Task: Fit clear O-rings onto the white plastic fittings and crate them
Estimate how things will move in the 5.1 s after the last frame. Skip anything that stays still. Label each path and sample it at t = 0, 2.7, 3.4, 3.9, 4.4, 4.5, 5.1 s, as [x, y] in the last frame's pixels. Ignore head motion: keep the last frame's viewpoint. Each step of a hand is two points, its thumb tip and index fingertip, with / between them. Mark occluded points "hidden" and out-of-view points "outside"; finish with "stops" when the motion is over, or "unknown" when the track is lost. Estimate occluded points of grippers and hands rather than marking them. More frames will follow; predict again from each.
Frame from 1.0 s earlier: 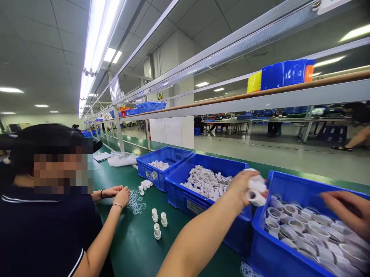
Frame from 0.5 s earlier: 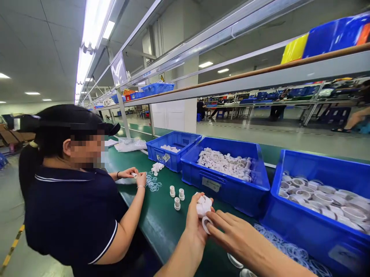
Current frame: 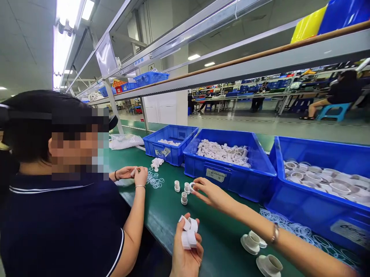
handful of white plastic collars: [189, 232] [204, 250] [187, 223] [185, 219] [193, 240] [197, 243] [193, 235]
white plastic collar: hidden [210, 222] [184, 196] hidden hidden hidden hidden
white plastic collar: hidden hidden hidden hidden [197, 222] [201, 222] [204, 219]
left hand: [183, 219]/[187, 216] [195, 216]/[209, 216] [173, 176]/[177, 180] [159, 165]/[161, 164] [187, 220]/[196, 210] [193, 221]/[198, 208] [190, 218]/[200, 212]
right hand: [193, 191]/[193, 193] [209, 226]/[201, 218] [185, 197]/[187, 200] unknown

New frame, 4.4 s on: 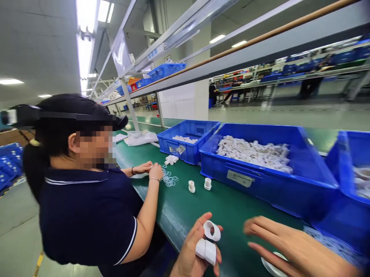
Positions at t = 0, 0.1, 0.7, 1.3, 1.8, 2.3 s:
handful of white plastic collars: [206, 249] [211, 254] [207, 244] [200, 235] [200, 234] [203, 231]
white plastic collar: [212, 230] [217, 232] [221, 228] [208, 181] [246, 210] hidden
white flanged fitting: [208, 184] [208, 184] [208, 184] [208, 183] [244, 211] hidden
left hand: [200, 226]/[212, 216] [207, 229]/[215, 215] [204, 225]/[217, 219] [199, 217]/[208, 222] [199, 219]/[203, 220] [202, 219]/[210, 216]

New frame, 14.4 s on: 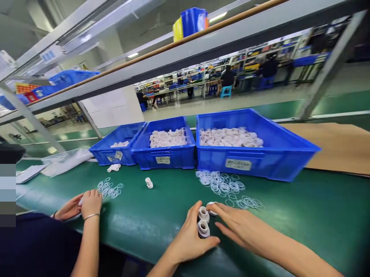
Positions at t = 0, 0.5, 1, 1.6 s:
pair of assembled white fittings: [203, 222] [251, 257] outside outside
assembled white fittings: [212, 208] [249, 229] hidden outside
right hand: [222, 223]/[208, 212] [258, 236]/[258, 233] unknown

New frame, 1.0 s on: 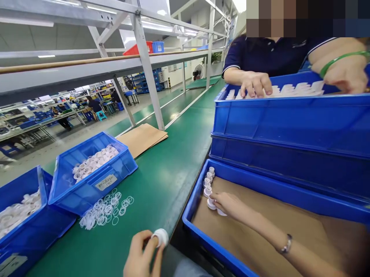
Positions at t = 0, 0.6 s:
pair of assembled white fittings: [160, 238] [206, 217]
assembled white fittings: [217, 206] [208, 197]
left hand: [157, 244]/[158, 240] [204, 219]/[205, 221]
right hand: [217, 201]/[216, 207] [214, 193]/[208, 187]

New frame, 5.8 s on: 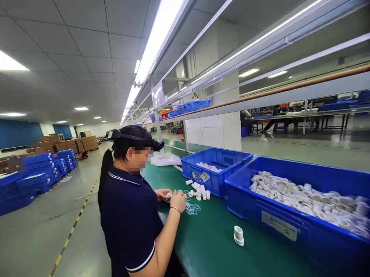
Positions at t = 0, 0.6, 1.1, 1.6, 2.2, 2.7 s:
left hand: [204, 193]/[210, 203] outside outside outside outside outside

